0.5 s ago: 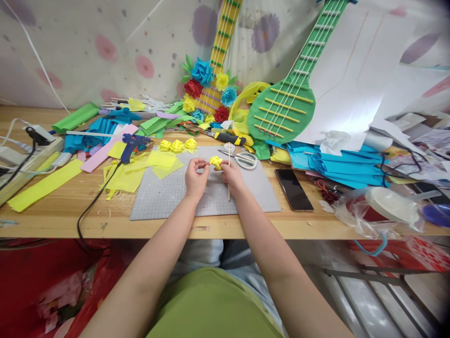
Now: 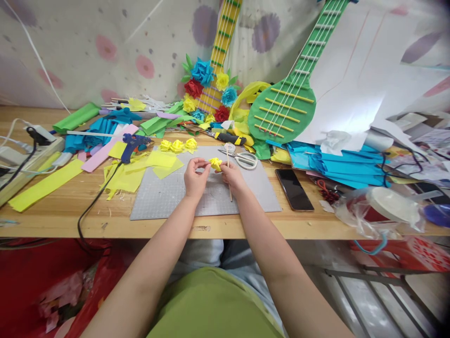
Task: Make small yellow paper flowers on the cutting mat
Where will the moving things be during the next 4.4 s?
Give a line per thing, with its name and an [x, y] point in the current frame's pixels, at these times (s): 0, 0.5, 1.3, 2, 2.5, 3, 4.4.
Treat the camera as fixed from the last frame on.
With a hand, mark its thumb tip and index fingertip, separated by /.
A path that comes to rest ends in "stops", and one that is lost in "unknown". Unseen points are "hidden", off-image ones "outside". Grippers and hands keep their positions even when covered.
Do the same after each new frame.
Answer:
small yellow paper flower: [216, 164] [216, 165] [209, 165] [208, 165] [207, 165] [209, 168] [207, 162]
thin wooden stick: [229, 177] [229, 177] [234, 148] [223, 154] [216, 155] [208, 163] [213, 162]
left hand: [210, 165]/[204, 161] [209, 166]/[204, 161] [205, 168]/[197, 164] [208, 169]/[202, 166] [207, 167]/[199, 165] [207, 163]/[204, 165] [202, 163]/[194, 157]
right hand: [220, 168]/[222, 165] [220, 168]/[220, 166] [219, 164]/[223, 160] [214, 168]/[217, 164] [211, 169]/[212, 168] [212, 173]/[207, 170] [213, 166]/[215, 170]

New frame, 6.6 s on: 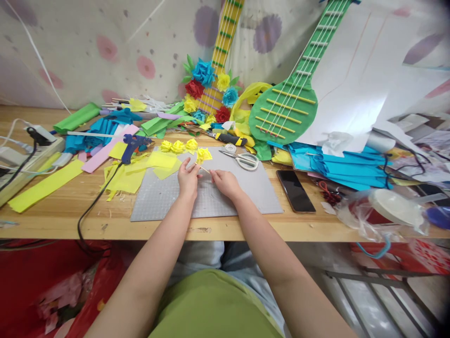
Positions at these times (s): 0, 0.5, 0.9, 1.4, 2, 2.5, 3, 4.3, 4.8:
left hand: [200, 164]/[191, 157] [201, 164]/[192, 158] [200, 163]/[190, 163] stops
right hand: [210, 170]/[212, 182] [211, 173]/[212, 176] stops

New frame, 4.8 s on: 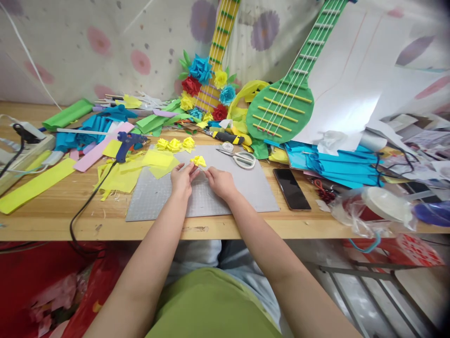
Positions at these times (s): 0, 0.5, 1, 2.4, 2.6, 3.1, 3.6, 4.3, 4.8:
small yellow paper flower: [199, 161] [198, 162] [199, 159] [200, 157] [204, 157] [200, 164] [196, 163] [199, 162] [189, 163]
thin wooden stick: [207, 173] [205, 172] [207, 169] [209, 166] [213, 165] [213, 165] [210, 168] [225, 163] [224, 164]
left hand: [194, 163]/[184, 163] [193, 162]/[180, 164] [194, 161]/[183, 161] [196, 159]/[185, 160] [199, 162]/[188, 161] [202, 161]/[193, 157] [196, 159]/[188, 159] [198, 161]/[203, 157] [191, 162]/[201, 157]
right hand: [206, 172]/[207, 175] [205, 173]/[206, 175] [206, 171]/[207, 174] [209, 167]/[209, 172] [213, 164]/[212, 166] [214, 165]/[211, 168] [212, 170]/[213, 169] [225, 164]/[227, 167] [225, 164]/[227, 166]

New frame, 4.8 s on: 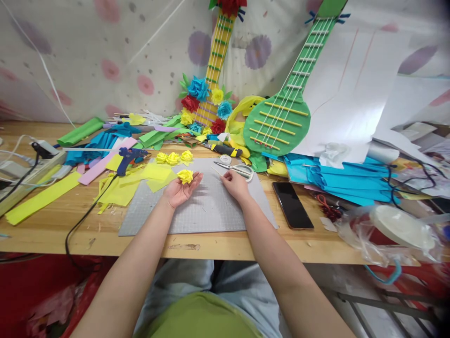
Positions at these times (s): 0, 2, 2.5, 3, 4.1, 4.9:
small yellow paper flower: [186, 177] [200, 176] [200, 176] [200, 176] [201, 175] hidden
thin wooden stick: [221, 177] [221, 175] [221, 175] [219, 176] hidden [242, 197]
large yellow crepe paper sheet: [120, 192] [120, 192] [125, 184] [133, 174] [223, 176] [216, 179]
left hand: [187, 176]/[197, 170] [126, 188]/[115, 180] unknown
right hand: [222, 178]/[224, 180] [230, 178]/[228, 173] [229, 178]/[228, 173] [225, 171]/[225, 168] [232, 176]/[231, 172] [227, 179]/[223, 172]

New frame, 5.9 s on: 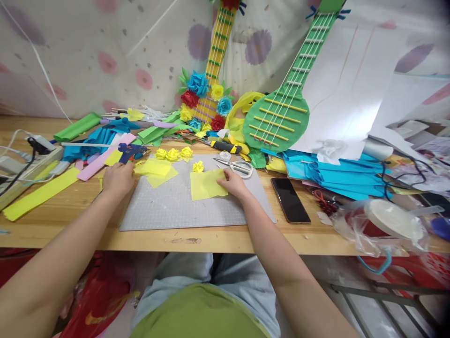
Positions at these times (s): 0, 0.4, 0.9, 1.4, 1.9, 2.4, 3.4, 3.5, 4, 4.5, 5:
large yellow crepe paper sheet: [209, 184] [209, 184] [208, 192] [208, 192] hidden hidden [218, 188] [218, 187] [219, 190] [214, 189] [209, 189]
small yellow crepe paper sheet: [139, 169] [122, 150] [201, 173] [212, 176] [205, 183] [203, 183] [204, 184] [203, 184] [203, 186] stops
left hand: [133, 175]/[135, 169] [121, 152]/[116, 145] [199, 173]/[193, 167] [193, 177]/[186, 173] [199, 176]/[201, 175] [196, 174]/[202, 174] [202, 177]/[202, 174] stops
right hand: [219, 181]/[220, 178] [218, 181]/[218, 176] [212, 171]/[214, 166] [213, 176]/[217, 167] [206, 183]/[210, 173] [205, 183]/[208, 174] [211, 176]/[223, 159] [211, 177]/[221, 160] [215, 178]/[220, 163] [217, 174]/[219, 164] [215, 176]/[216, 164]

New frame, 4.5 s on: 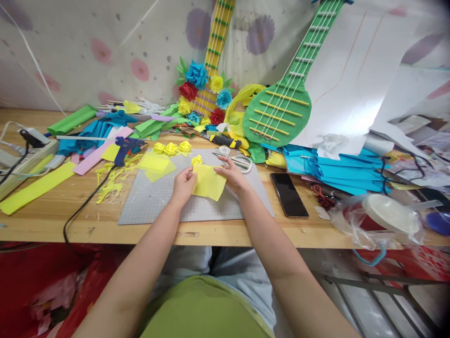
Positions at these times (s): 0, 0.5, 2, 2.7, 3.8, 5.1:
large yellow crepe paper sheet: [213, 183] [207, 183] [203, 178] [201, 176] [204, 185] [203, 184]
left hand: [198, 174]/[199, 166] [199, 174]/[200, 167] [198, 170]/[200, 167] [197, 170]/[199, 167] [207, 173]/[207, 165] [204, 173]/[202, 175]
right hand: [216, 169]/[218, 158] [214, 170]/[216, 159] [207, 173]/[213, 163] [205, 171]/[212, 163] [206, 178]/[211, 179] [207, 174]/[206, 178]

